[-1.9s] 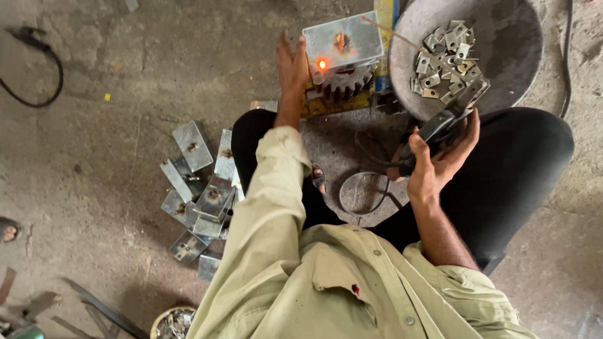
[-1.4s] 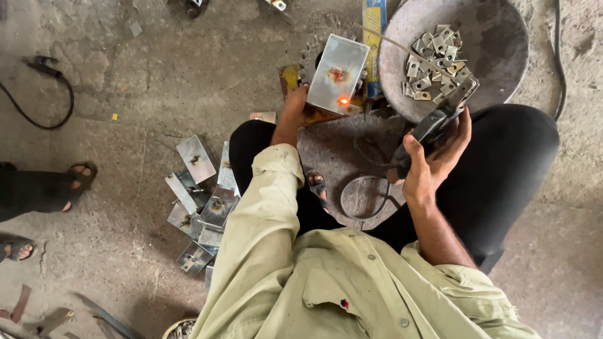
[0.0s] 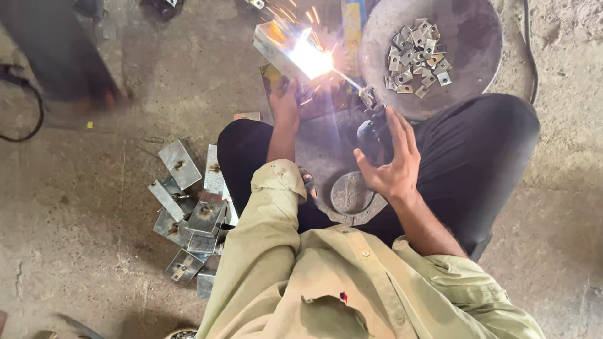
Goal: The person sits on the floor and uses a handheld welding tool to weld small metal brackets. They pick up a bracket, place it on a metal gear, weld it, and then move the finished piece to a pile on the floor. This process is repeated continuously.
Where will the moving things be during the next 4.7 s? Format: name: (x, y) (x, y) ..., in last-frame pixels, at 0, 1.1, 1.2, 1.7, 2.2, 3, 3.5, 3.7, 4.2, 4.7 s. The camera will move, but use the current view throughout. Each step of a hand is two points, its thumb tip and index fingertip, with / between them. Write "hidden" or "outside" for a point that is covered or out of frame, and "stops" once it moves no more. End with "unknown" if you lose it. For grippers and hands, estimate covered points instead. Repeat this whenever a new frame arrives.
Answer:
black welding electrode holder with rod: (376, 127) (380, 126) (379, 126) (385, 125) (427, 120) (568, 111) (574, 99) (558, 101) (465, 145) (412, 149)
rectangular galvanized metal bracket: (287, 51) (288, 49) (289, 50) (290, 46) (303, 50) (329, 52) stops
small metal tab with hole: hidden hidden hidden hidden hidden hidden (410, 50) (387, 61) (300, 114) (297, 107)
left hand: (294, 80)/(286, 72) (295, 80)/(294, 75) (296, 80)/(292, 76) (296, 79)/(297, 79) (316, 70)/(317, 70) (409, 74)/(414, 60) (410, 69)/(409, 56) (391, 64)/(384, 59) (308, 109)/(303, 105) (298, 108)/(295, 104)
right hand: (362, 152)/(392, 108) (364, 150)/(397, 103) (364, 150)/(394, 104) (368, 142)/(409, 100) (394, 137)/(459, 107) (505, 124)/(560, 111) (523, 105)/outside (507, 115)/(597, 102) (428, 157)/(499, 129) (386, 164)/(436, 132)

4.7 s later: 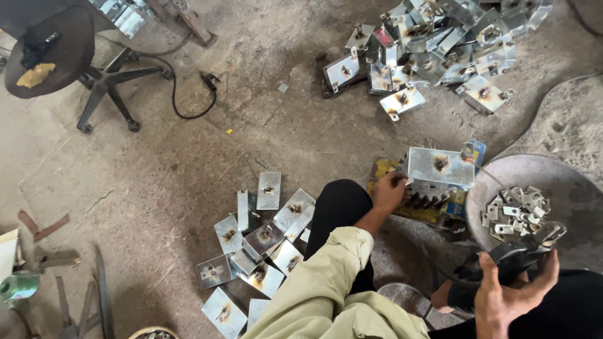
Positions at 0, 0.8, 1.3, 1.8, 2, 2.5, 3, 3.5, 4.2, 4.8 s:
black welding electrode holder with rod: (514, 254) (496, 244) (496, 240) (491, 236) (492, 236) (502, 236) (496, 234) (491, 233) (505, 263) (518, 261)
small metal tab with hole: (403, 180) (423, 171) (423, 169) (423, 169) (423, 170) (419, 174) (415, 176) (418, 174) (423, 173) (437, 199)
left hand: (405, 181)/(403, 177) (421, 173)/(421, 176) (421, 169)/(417, 170) (421, 169)/(419, 173) (421, 170)/(419, 174) (415, 179)/(410, 181) (409, 181)/(396, 174) (420, 175)/(417, 181) (417, 163)/(409, 165) (408, 164)/(410, 165)
right hand: (480, 255)/(546, 251) (465, 241)/(528, 233) (466, 243)/(525, 231) (463, 240)/(520, 227) (462, 240)/(519, 227) (476, 240)/(522, 228) (471, 244)/(519, 229) (460, 242)/(510, 228) (535, 266)/(512, 249) (532, 265)/(511, 251)

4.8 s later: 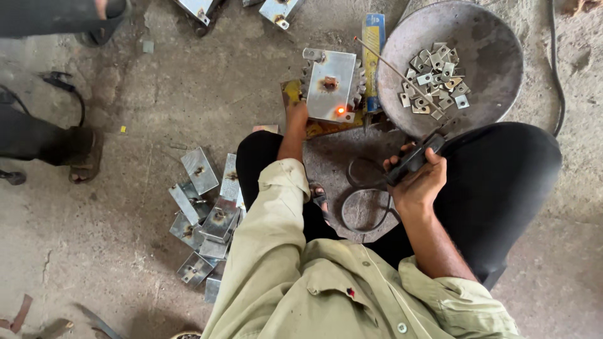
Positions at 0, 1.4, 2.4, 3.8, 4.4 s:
black welding electrode holder with rod: (420, 154) (396, 142) (395, 142) (403, 139) (419, 138)
rectangular galvanized metal bracket: (331, 86) (314, 61) (313, 62) (321, 67) (313, 58)
small metal tab with hole: (348, 117) (343, 86) hidden hidden (335, 93)
left hand: (305, 98)/(309, 96) (313, 90)/(308, 83) (315, 91)/(312, 83) (321, 89)/(319, 86) (315, 92)/(314, 84)
right hand: (432, 152)/(412, 147) (372, 163)/(408, 129) (372, 161)/(407, 128) (377, 158)/(417, 128) (388, 149)/(441, 125)

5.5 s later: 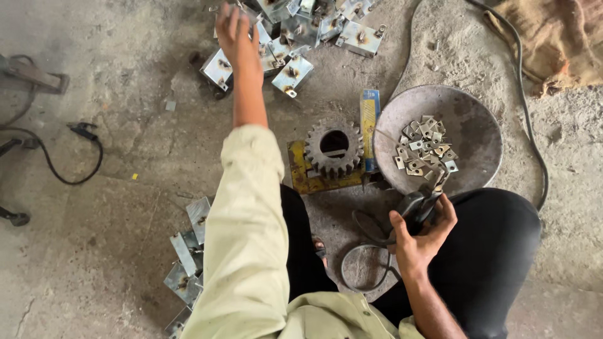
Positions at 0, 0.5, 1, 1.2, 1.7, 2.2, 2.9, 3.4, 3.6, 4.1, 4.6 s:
black welding electrode holder with rod: (419, 207) (408, 210) (381, 214) (383, 213) (390, 209) (409, 209) (456, 209) (489, 201) (542, 225) (582, 227) (588, 208)
rectangular galvanized metal bracket: (215, 260) (215, 260) (215, 260) (215, 260) (215, 263) (231, 218) (349, 126) (351, 124) (352, 125) (347, 123) (347, 123)
left hand: (242, 18)/(224, 5) (211, 268)/(209, 264) (250, 250)/(241, 242) (255, 245)/(238, 235) (252, 241)/(242, 243) (233, 208)/(225, 209) (310, 113)/(317, 118) (340, 146)/(317, 110) (332, 153)/(321, 110) (427, 163)/(426, 154) (434, 155)/(432, 142)
right hand: (393, 214)/(443, 197) (384, 217)/(424, 198) (363, 222)/(402, 198) (366, 220)/(406, 196) (369, 215)/(412, 196) (389, 216)/(437, 201) (428, 218)/(481, 206) (459, 210)/(516, 202) (515, 230)/(592, 235) (568, 233)/outside (566, 217)/outside

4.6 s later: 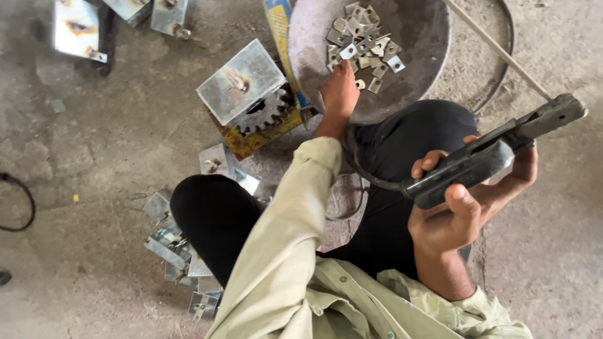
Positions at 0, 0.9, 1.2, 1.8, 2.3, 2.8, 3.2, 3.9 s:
black welding electrode holder with rod: (485, 155) (347, 193) (314, 196) (290, 189) (287, 189) (287, 189) (289, 189) (292, 184)
small metal tab with hole: (347, 65) (221, 120) (220, 119) (222, 121) (224, 123) (225, 122) (224, 124) (227, 128)
left hand: (353, 80)/(346, 65) (225, 125)/(217, 125) (225, 126)/(225, 124) (223, 128)/(231, 129) (223, 130)/(226, 130) (226, 130)/(225, 128) (224, 131)/(226, 130) (226, 136)/(233, 138)
right hand: (457, 185)/(525, 145) (321, 211)/(375, 178) (291, 217)/(342, 181) (274, 210)/(301, 169) (270, 209)/(298, 169) (271, 210)/(297, 169) (271, 210)/(298, 169) (278, 202)/(302, 164)

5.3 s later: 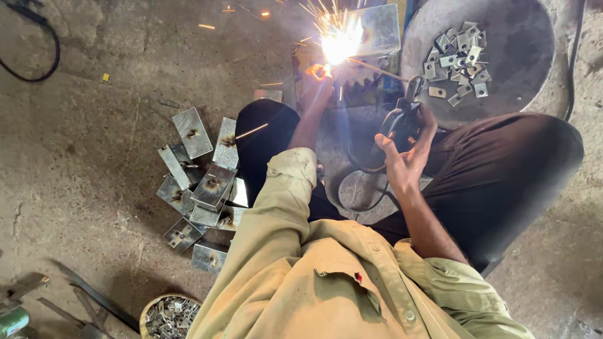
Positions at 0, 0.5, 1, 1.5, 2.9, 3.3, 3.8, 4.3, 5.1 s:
black welding electrode holder with rod: (401, 121) (431, 116) (434, 119) (441, 122) (391, 120) (393, 119) (392, 119) (392, 118) (431, 116)
rectangular galvanized metal bracket: (361, 34) (361, 34) (351, 43) (353, 65) (318, 28) (315, 28) (315, 27) (317, 28) (333, 39)
small metal tab with hole: (331, 66) (331, 63) (322, 74) (371, 103) hidden hidden hidden hidden hidden
left hand: (330, 72)/(321, 69) (326, 65)/(323, 66) (309, 17)/(305, 19) (328, 77)/(330, 78) (318, 60)/(319, 54) (316, 61)/(316, 55) (318, 60)/(318, 53) (321, 57)/(325, 57) (347, 63)/(353, 64)
right hand: (379, 138)/(423, 105) (407, 130)/(462, 106) (408, 131)/(463, 108) (415, 129)/(472, 111) (373, 141)/(409, 103) (372, 139)/(411, 102) (373, 140)/(409, 102) (373, 139)/(411, 100) (397, 130)/(456, 108)

